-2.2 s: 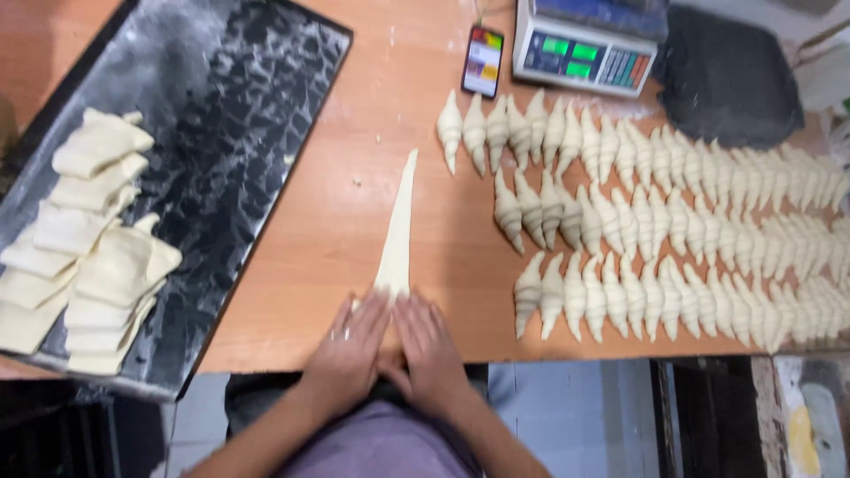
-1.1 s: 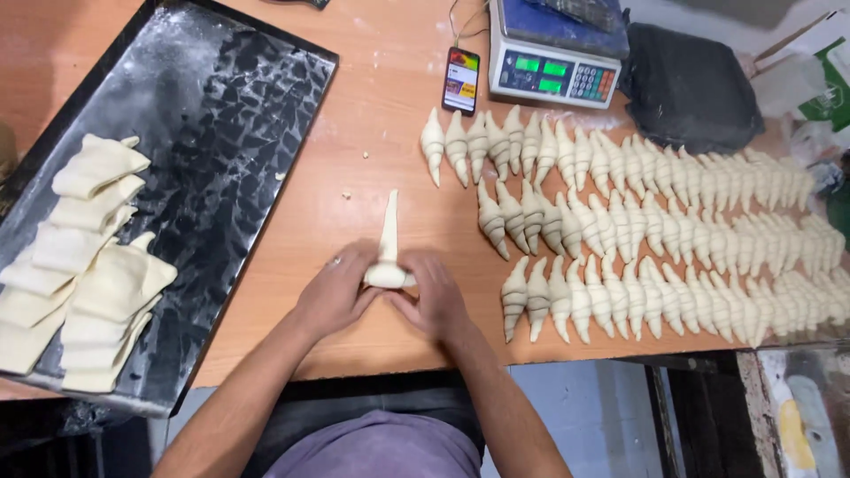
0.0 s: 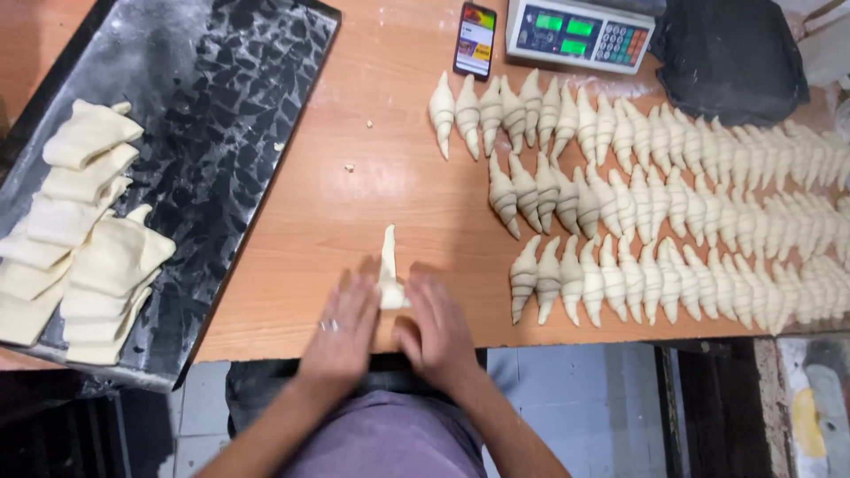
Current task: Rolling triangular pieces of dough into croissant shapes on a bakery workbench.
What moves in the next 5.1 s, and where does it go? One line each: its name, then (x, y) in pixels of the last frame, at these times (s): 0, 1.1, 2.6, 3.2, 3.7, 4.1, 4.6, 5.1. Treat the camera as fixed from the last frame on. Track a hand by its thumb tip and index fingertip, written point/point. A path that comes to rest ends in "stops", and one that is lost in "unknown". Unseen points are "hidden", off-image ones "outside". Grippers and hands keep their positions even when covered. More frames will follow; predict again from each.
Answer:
croissant dough piece: (390, 289) (390, 277) (456, 236) (476, 196) stops
croissant dough piece: (121, 255) (121, 255) (121, 255) (121, 255) (164, 216) (318, 259) (362, 273) (375, 270)
left hand: (379, 331)/(376, 296) (382, 297)/(380, 256) (365, 287)/(360, 264) (290, 295)/(277, 294) (269, 287)/(273, 278) (209, 270)/(294, 240) (325, 266)/(347, 265) (295, 263)/(324, 254)
right hand: (394, 332)/(406, 291) (388, 301)/(402, 258) (438, 243)/(456, 217) (127, 302)/(94, 291) (132, 223)/(140, 184) (326, 248)/(314, 223) (373, 272)/(363, 260) (480, 258)/(465, 247)

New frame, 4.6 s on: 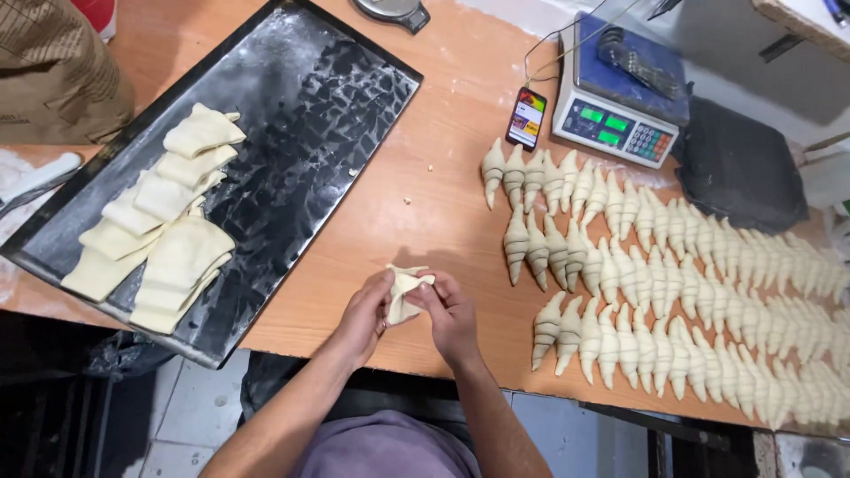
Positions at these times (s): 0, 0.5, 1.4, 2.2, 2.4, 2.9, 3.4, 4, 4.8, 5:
croissant dough piece: (405, 292) (415, 293) (395, 298) (463, 341) (463, 357) (512, 252) (436, 260) (428, 282) (426, 295) (431, 283)
left hand: (382, 276)/(397, 279) (358, 268)/(382, 265) (358, 236)/(352, 244) (456, 362)/(454, 323) (482, 363)/(480, 306) (504, 265)/(520, 248) (420, 324)/(427, 284) (417, 313)/(424, 299) (414, 319)/(424, 298) (423, 348)/(426, 303)
right hand: (425, 287)/(417, 275) (515, 296)/(501, 285) (491, 342)/(487, 355) (479, 369)/(489, 342) (516, 374)/(533, 347) (541, 269)/(550, 251) (427, 338)/(442, 301) (435, 320)/(438, 302) (433, 326)/(437, 303) (424, 345)/(440, 304)

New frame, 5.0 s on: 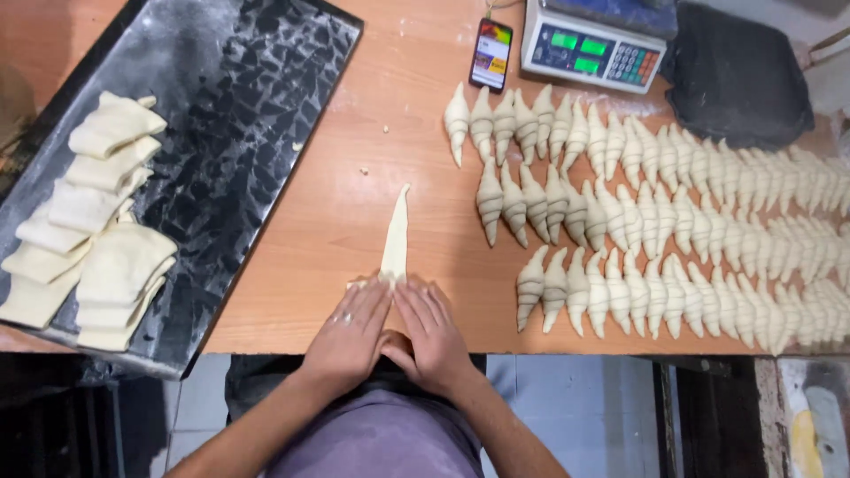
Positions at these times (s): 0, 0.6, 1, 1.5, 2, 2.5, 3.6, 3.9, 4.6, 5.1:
croissant dough piece: (394, 263) (395, 287) (398, 255) (393, 294) (400, 307) (401, 297) (498, 289) stops
croissant dough piece: (126, 262) (126, 262) (126, 262) (126, 262) (126, 262) (126, 262) (126, 262) (126, 262) (144, 255) (352, 237)
left hand: (389, 338)/(385, 291) (371, 323)/(383, 290) (396, 273)/(388, 217) (390, 347)/(380, 292) (386, 316)/(400, 294) (446, 316)/(429, 254) (413, 334)/(415, 320) (321, 306)/(309, 305) (312, 314)/(310, 309) (269, 249)/(313, 222)
right hand: (390, 335)/(402, 289) (401, 326)/(406, 296) (389, 271)/(412, 222) (383, 350)/(402, 294) (404, 326)/(409, 295) (455, 258)/(470, 264) (471, 347)/(480, 328) (336, 278)/(336, 257) (121, 277)/(91, 262) (358, 233)/(356, 209)

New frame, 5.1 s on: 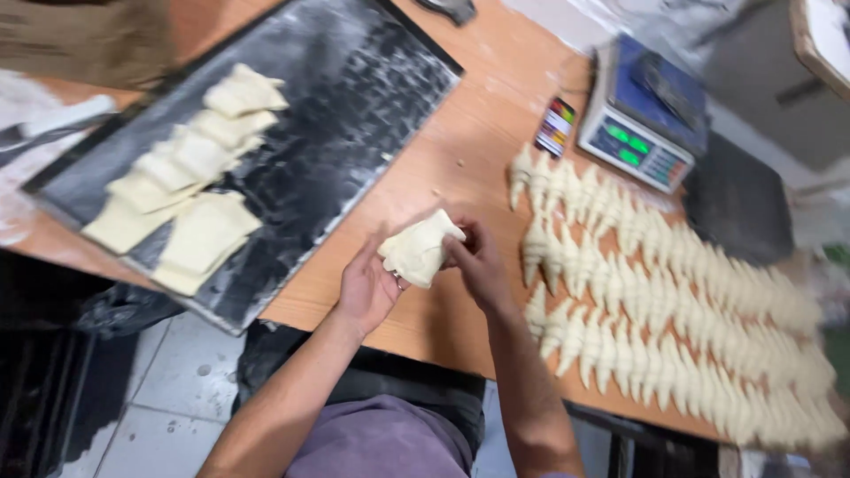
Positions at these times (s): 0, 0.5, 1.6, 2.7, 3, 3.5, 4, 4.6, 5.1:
croissant dough piece: (420, 248) (435, 286) (434, 336) (494, 347) (497, 349) (515, 240) (456, 275) (446, 280) (455, 275)
left hand: (370, 233)/(407, 222) (417, 272)/(437, 276) (494, 312)/(468, 296) (504, 370)/(515, 340) (573, 377)/(600, 343) (545, 281)/(561, 260) (444, 340)/(455, 301) (426, 326)/(446, 311) (458, 296)/(466, 268)
right hand: (447, 242)/(448, 222) (434, 298)/(439, 287) (442, 342)/(430, 335) (526, 375)/(543, 350) (585, 363)/(591, 336) (569, 281)/(575, 261) (448, 336)/(475, 301) (454, 335)/(464, 309) (461, 309)/(483, 284)

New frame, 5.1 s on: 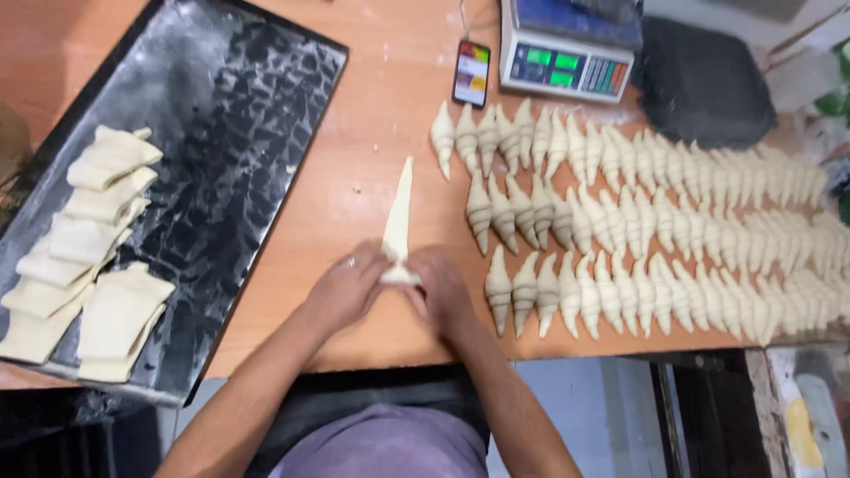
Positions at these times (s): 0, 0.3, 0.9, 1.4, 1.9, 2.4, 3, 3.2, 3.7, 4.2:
croissant dough piece: (397, 252) (396, 276) (396, 300) (395, 263) (394, 293) (392, 299) (390, 291) (394, 317) (386, 308) (415, 262)
left hand: (389, 279)/(389, 247) (372, 336)/(383, 296) (385, 320)/(389, 300) (397, 283)/(381, 226) (399, 359)/(389, 312) (379, 311)/(382, 285) (387, 315)/(377, 257) (381, 334)/(386, 306) (431, 327)/(410, 271) (414, 273)/(411, 241)
right hand: (401, 290)/(412, 257) (395, 342)/(404, 304) (407, 323)/(408, 294) (388, 278)/(410, 228) (390, 360)/(400, 313) (398, 316)/(405, 288) (384, 313)/(399, 265) (396, 337)/(400, 305) (428, 257)/(453, 263) (441, 309)/(456, 311)

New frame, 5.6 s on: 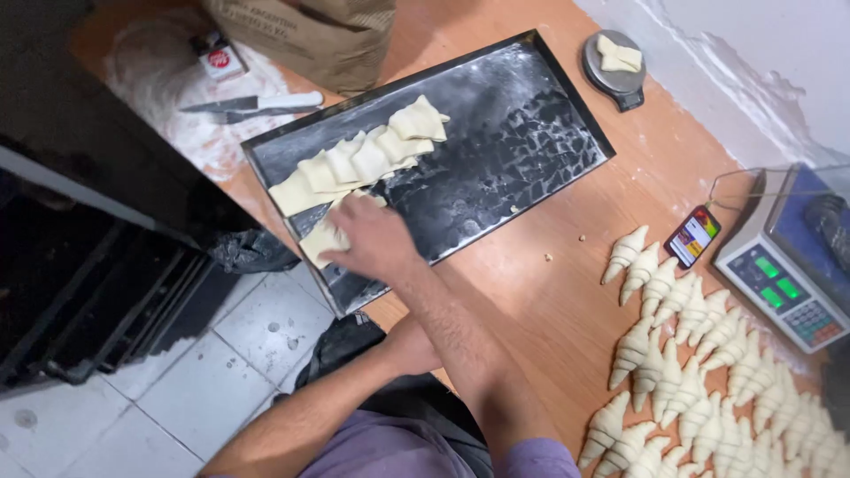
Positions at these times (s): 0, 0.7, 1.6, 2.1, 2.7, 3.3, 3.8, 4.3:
croissant dough piece: (332, 232) (413, 239) (484, 351) (498, 349) (510, 399) (471, 278) (552, 415) (613, 448)
left hand: (465, 347)/(468, 328) (443, 293)/(466, 299) (470, 323)/(487, 329) (504, 338)/(507, 331) (565, 407)/(549, 377) (455, 181)/(447, 200) (536, 435)/(571, 388) outside/(745, 454)
right hand: (323, 257)/(331, 222) (434, 235)/(431, 219) (498, 359)/(505, 346) (532, 379)/(532, 361) (491, 384)/(492, 361) (609, 440)/(592, 432) (544, 428)/(574, 411) (692, 464)/(729, 438)

